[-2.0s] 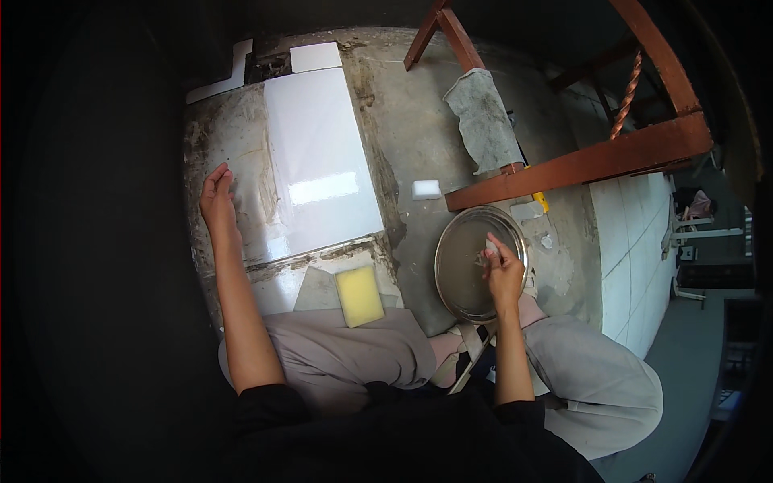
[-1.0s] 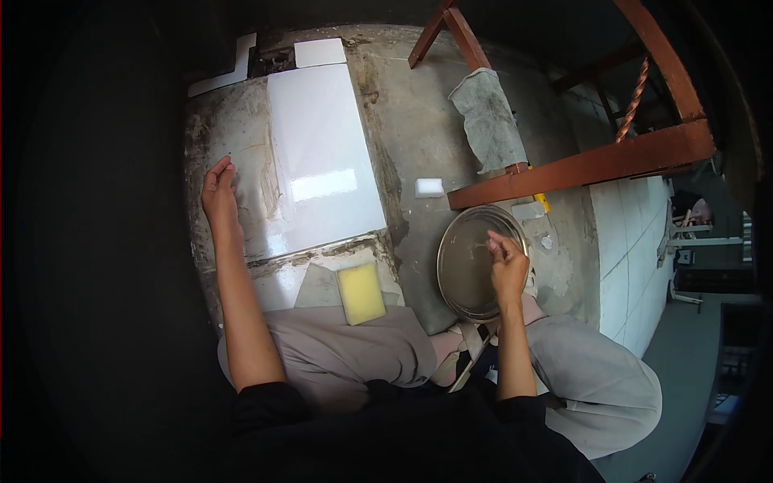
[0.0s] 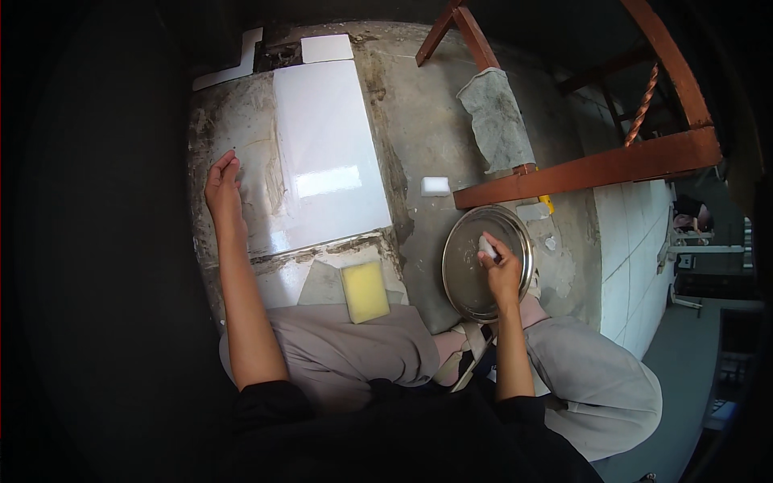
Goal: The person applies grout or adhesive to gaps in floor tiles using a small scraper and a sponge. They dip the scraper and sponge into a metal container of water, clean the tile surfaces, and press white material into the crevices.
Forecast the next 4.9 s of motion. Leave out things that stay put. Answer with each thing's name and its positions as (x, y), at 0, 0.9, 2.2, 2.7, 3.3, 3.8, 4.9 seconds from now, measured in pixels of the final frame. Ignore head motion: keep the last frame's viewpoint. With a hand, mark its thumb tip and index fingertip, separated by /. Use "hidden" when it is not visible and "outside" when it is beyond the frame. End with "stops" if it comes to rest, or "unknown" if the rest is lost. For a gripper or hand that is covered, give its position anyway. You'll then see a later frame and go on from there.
small worn white sponge piece: (487, 248) (481, 254) (485, 257) (480, 238) (338, 70) (286, 71) (307, 230)
right hand: (479, 254)/(484, 235) (477, 263)/(482, 244) (482, 257)/(482, 250) (470, 237)/(467, 230) (343, 72)/(341, 64) (297, 75)/(288, 70) (331, 242)/(307, 232)

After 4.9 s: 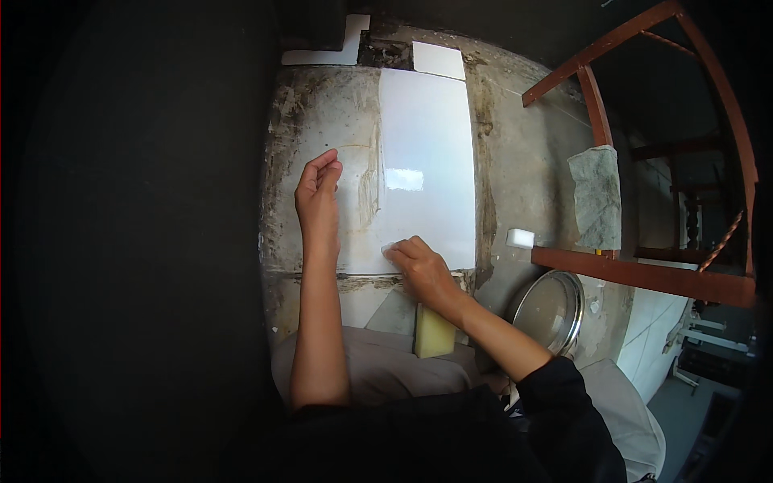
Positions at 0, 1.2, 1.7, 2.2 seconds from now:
small worn white sponge piece: (389, 251) (459, 254) (422, 260) (352, 263)
right hand: (410, 269)/(390, 255) (473, 258)/(466, 253) (434, 267)/(430, 260) (360, 268)/(354, 262)

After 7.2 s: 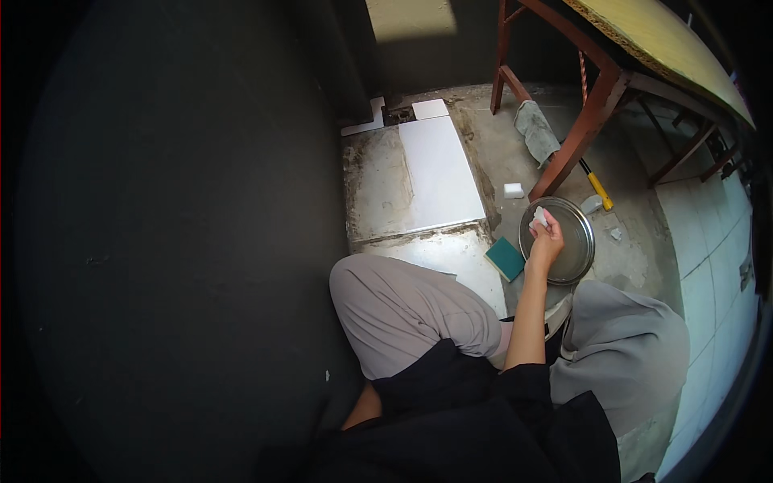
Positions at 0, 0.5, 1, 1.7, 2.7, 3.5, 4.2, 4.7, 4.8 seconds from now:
small worn white sponge piece: (540, 219) (551, 236) (556, 237) (558, 239) (552, 237) (555, 238) (565, 235) (500, 200) (474, 199)
yellow and green scouring sponge: (506, 258) (506, 258) (506, 258) (506, 258) (506, 258) (476, 213) (367, 169) (343, 158) (347, 150)
right hand: (535, 222)/(543, 211) (546, 240)/(552, 230) (556, 240)/(559, 228) (553, 241)/(556, 232) (548, 239)/(550, 232) (554, 239)/(555, 229) (558, 233)/(558, 228) (498, 201)/(495, 192) (477, 193)/(474, 182)

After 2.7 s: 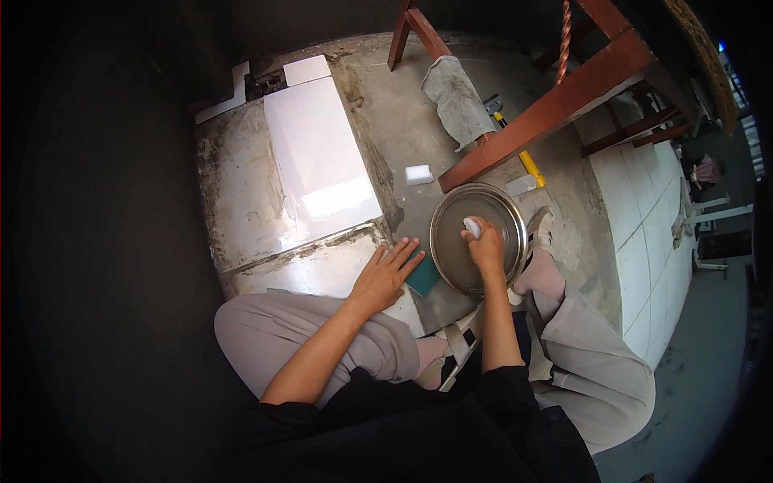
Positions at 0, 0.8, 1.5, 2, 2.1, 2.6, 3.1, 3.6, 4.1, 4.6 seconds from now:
small worn white sponge piece: (472, 227) (476, 229) (489, 225) (403, 193) (367, 195) (300, 225) (296, 205) (297, 92) (279, 86) (271, 97)
yellow and green scouring sponge: (423, 275) (372, 226) (206, 198) (184, 174) (188, 161) (190, 154) (191, 152) (189, 153) (193, 153) (196, 153)
left hand: (403, 290)/(423, 254) (376, 248)/(350, 208) (206, 197)/(216, 191) (183, 176)/(193, 172) (189, 163)/(199, 159) (189, 158)/(201, 156) (194, 157)/(208, 156) (193, 160)/(207, 158) (201, 160)/(215, 157) (202, 159)/(216, 157)
right hand: (467, 231)/(470, 220) (476, 230)/(475, 216) (481, 223)/(480, 215) (401, 197)/(396, 182) (372, 187)/(366, 170) (306, 235)/(302, 227) (304, 213)/(296, 207) (300, 96)/(297, 91) (280, 88)/(279, 84) (277, 95)/(270, 93)

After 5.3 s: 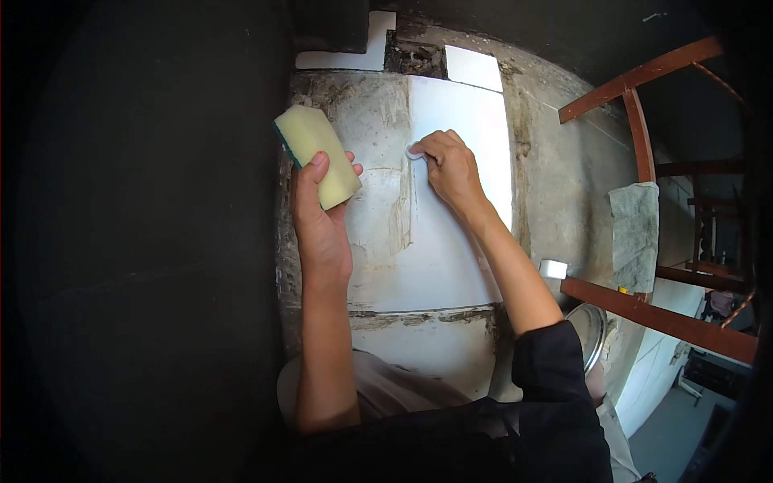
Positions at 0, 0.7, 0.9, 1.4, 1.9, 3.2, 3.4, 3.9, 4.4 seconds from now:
small worn white sponge piece: (414, 152) (410, 288) (453, 233) (393, 289) (449, 234) (570, 342) (563, 341) (574, 342) (575, 339)
right hand: (432, 155)/(416, 153) (427, 295)/(415, 286) (457, 244)/(454, 231) (405, 293)/(400, 284) (457, 237)/(457, 224) (567, 340)/(571, 335) (559, 340)/(564, 333) (573, 337)/(576, 332) (576, 335)/(576, 329)

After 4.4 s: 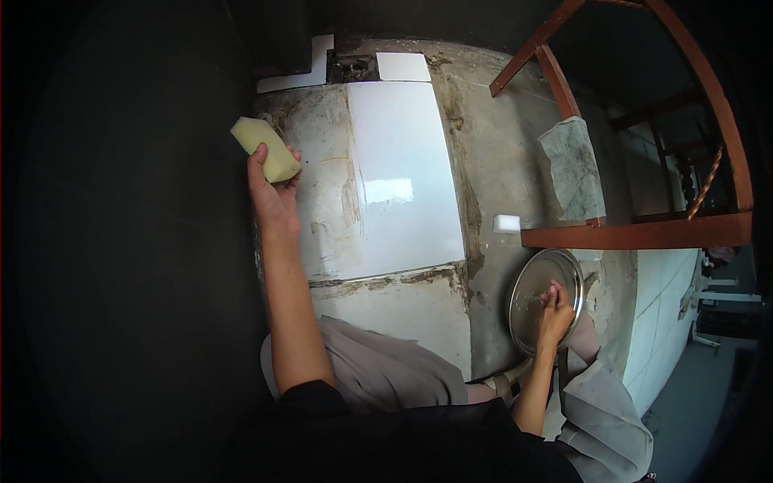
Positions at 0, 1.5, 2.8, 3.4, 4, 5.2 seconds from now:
small worn white sponge piece: (552, 293) (541, 295) (533, 260) (411, 186) (384, 213) (401, 244)
right hand: (552, 289)/(551, 284) (541, 297)/(543, 284) (533, 260)/(533, 246) (413, 192)/(412, 183) (397, 225)/(384, 211) (408, 244)/(401, 232)

